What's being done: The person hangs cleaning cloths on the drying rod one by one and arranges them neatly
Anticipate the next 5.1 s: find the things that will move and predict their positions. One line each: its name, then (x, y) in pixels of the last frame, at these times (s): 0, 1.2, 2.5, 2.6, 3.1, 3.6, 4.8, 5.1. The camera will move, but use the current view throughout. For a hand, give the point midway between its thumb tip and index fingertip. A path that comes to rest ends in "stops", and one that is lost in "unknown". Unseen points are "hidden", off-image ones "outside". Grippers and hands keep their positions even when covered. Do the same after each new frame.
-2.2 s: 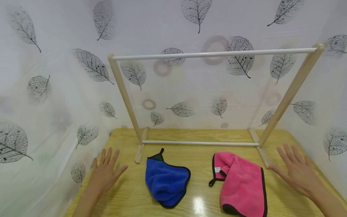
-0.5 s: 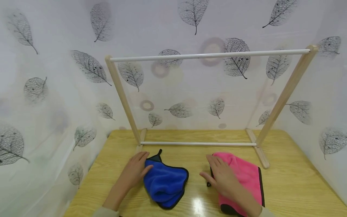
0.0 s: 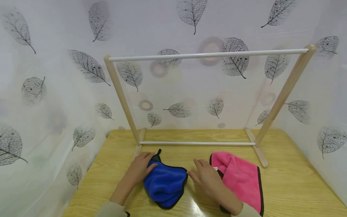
blue cleaning cloth: (164, 183) (165, 183) (166, 177) (166, 176) (168, 171) (168, 173) stops
left hand: (155, 159) (158, 163) (158, 158) (158, 157) (160, 153) (170, 153) (172, 147) (170, 144)
right hand: (191, 166) (183, 175) (185, 160) (186, 158) (188, 148) (183, 146) (175, 149) (174, 150)

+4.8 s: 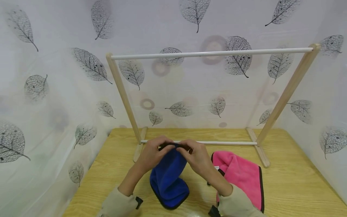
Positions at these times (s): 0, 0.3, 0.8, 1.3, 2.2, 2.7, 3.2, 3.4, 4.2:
blue cleaning cloth: (169, 174) (168, 173) (168, 169) (168, 166) (167, 162) (169, 157) (173, 153) stops
left hand: (174, 146) (172, 143) (162, 135) (152, 132) (134, 129) (133, 128) (135, 128) (135, 129) (135, 131)
right hand: (176, 148) (176, 149) (177, 150) (182, 152) (197, 151) (207, 144) (214, 133) (213, 133) (209, 134)

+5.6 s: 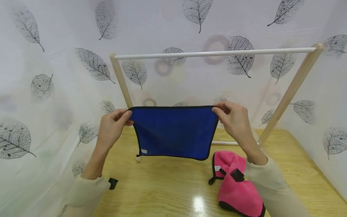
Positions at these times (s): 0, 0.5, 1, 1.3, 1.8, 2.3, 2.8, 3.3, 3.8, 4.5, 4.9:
blue cleaning cloth: (173, 131) (173, 118) (173, 106) (173, 98) (170, 84) (168, 75) (167, 69) (163, 67) (163, 67) (165, 71) (166, 73)
left hand: (131, 111) (127, 95) (125, 81) (125, 72) (122, 57) (118, 46) (117, 39) (114, 36) (114, 35) (118, 41) (118, 43)
right hand: (213, 108) (214, 91) (217, 75) (217, 64) (215, 50) (215, 39) (213, 30) (208, 28) (208, 29) (206, 38) (207, 41)

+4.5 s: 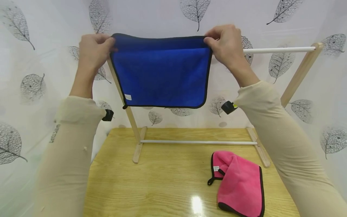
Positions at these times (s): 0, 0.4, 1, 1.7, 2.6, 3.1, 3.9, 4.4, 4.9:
left hand: (113, 39) (114, 41) (116, 47) (118, 52) (116, 49) (116, 53) stops
right hand: (205, 36) (206, 39) (204, 45) (204, 51) (205, 47) (204, 51) stops

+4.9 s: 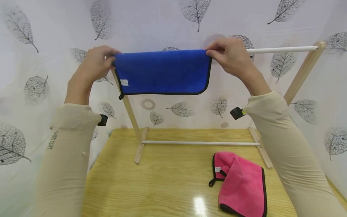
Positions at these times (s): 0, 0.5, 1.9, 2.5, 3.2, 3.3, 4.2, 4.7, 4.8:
left hand: (115, 54) (114, 54) (103, 55) (116, 87) (135, 116) (138, 120) (160, 146) (170, 151) (172, 152)
right hand: (207, 52) (207, 53) (228, 50) (239, 82) (238, 115) (237, 119) (232, 147) (234, 152) (234, 153)

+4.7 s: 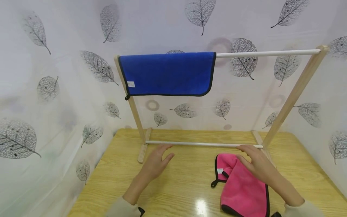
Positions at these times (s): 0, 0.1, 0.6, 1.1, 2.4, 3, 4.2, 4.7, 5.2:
pink cleaning cloth: (242, 185) (242, 185) (242, 185) (242, 185) (235, 187) (229, 187) (226, 186) stops
left hand: (173, 150) (176, 152) (189, 160) (198, 163) (209, 173) (206, 174) (201, 157) stops
right hand: (237, 153) (237, 154) (238, 156) (239, 158) (233, 168) (230, 171) (229, 175) (227, 168) (213, 155)

